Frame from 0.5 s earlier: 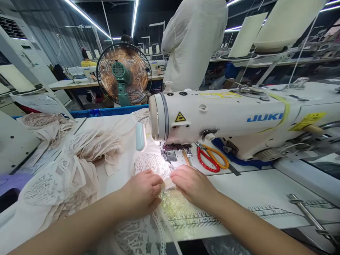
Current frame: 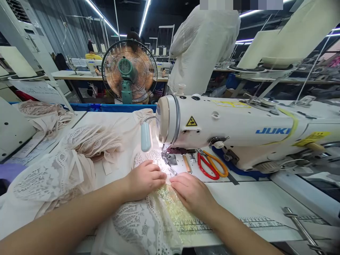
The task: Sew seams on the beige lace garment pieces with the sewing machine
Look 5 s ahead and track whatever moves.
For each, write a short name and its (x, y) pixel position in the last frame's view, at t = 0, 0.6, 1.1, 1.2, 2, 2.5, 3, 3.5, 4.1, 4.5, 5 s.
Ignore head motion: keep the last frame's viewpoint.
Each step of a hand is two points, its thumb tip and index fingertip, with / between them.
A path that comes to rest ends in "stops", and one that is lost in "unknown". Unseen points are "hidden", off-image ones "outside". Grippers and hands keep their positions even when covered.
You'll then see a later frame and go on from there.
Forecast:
beige lace garment piece: (142, 205) (144, 194) (143, 185) (143, 184) (143, 184) (149, 187) (154, 190) (155, 188) (154, 181) (154, 179) (152, 171)
left hand: (160, 185)/(166, 184) (159, 171)/(164, 172) (156, 162)/(160, 160) (154, 160)/(159, 158) (158, 162)/(153, 162) (152, 165)/(153, 167) (150, 175)/(155, 168) (152, 171)/(156, 167) (150, 164)/(152, 166) (146, 200)/(147, 165) (143, 181)/(147, 153)
right hand: (177, 187)/(171, 185) (177, 187)/(168, 179) (177, 187)/(167, 179) (178, 187)/(167, 179) (171, 211)/(171, 179) (163, 194)/(163, 202) (172, 188)/(166, 177) (173, 184)/(166, 176) (175, 187)/(169, 183) (178, 197)/(171, 194) (173, 186)/(165, 178)

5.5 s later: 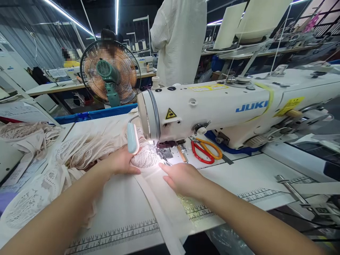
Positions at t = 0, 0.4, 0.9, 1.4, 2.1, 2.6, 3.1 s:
beige lace garment piece: (149, 166) (149, 165) (149, 162) (146, 162) (147, 159) (146, 154) (144, 148)
left hand: (140, 172)/(140, 148) (139, 164)/(139, 143) (138, 159)/(137, 141) (169, 205)/(166, 178) (169, 207)/(169, 183) (165, 194)/(167, 176) (157, 177)/(163, 168)
right hand: (167, 177)/(160, 164) (163, 175)/(159, 160) (167, 178)/(162, 164) (190, 209)/(178, 206) (190, 202)/(177, 199) (183, 189)/(176, 187) (178, 182)/(165, 171)

